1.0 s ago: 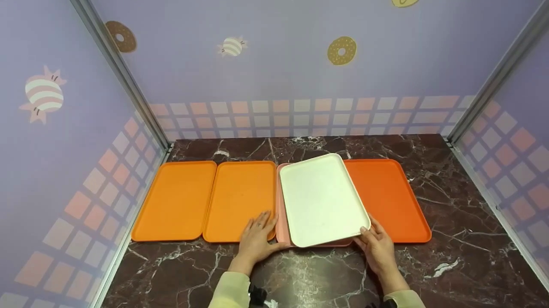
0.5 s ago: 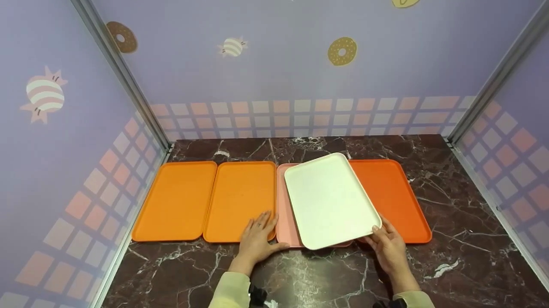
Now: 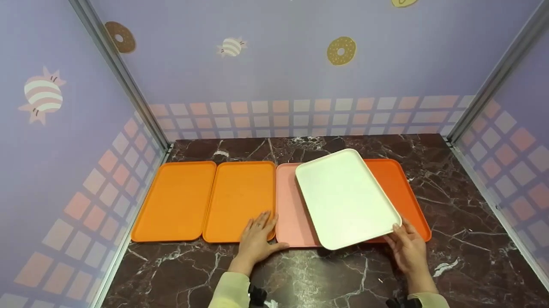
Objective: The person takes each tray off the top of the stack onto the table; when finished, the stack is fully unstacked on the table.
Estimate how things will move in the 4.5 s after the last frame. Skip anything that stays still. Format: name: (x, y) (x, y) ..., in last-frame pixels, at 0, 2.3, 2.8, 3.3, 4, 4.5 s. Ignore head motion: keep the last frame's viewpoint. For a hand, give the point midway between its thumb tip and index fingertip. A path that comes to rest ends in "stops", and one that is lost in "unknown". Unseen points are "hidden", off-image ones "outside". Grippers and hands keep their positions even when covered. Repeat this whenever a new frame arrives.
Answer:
white plastic tray: (347, 198) hidden hidden hidden (453, 196) (453, 197)

